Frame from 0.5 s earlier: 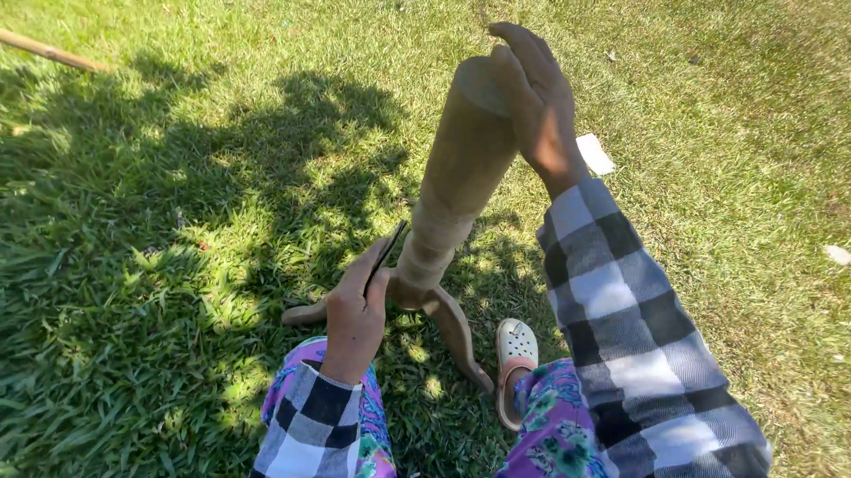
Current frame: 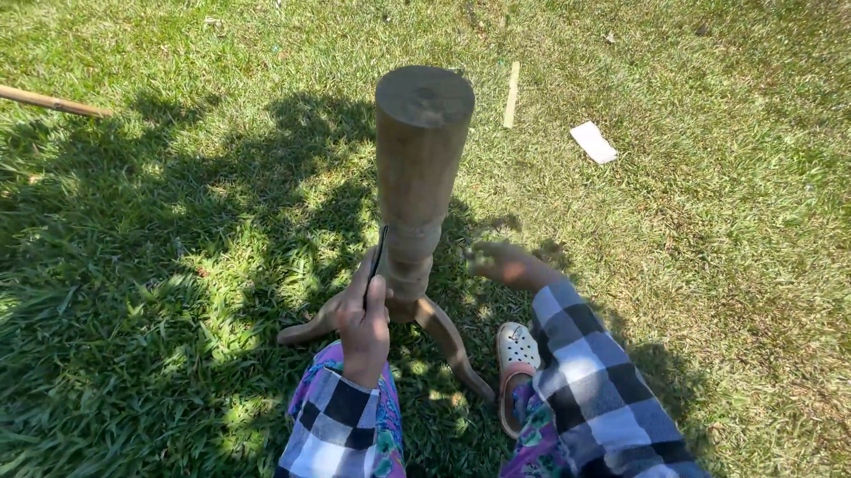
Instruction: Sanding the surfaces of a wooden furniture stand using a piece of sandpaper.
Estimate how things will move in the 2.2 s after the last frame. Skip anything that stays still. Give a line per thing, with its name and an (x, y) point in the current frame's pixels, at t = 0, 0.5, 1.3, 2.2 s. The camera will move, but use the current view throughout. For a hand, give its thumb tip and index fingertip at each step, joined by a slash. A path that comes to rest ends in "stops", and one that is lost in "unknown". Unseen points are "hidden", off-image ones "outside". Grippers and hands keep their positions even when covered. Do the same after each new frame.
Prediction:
dark sandpaper piece: (378, 259) (470, 225) (480, 187) (476, 140)
left hand: (378, 284)/(371, 255) (434, 254)/(454, 221) (456, 222)/(472, 188) (455, 198)/(469, 171)
right hand: (473, 260)/(479, 239) (465, 279)/(472, 253) (405, 249)/(418, 212) (408, 254)/(432, 203)

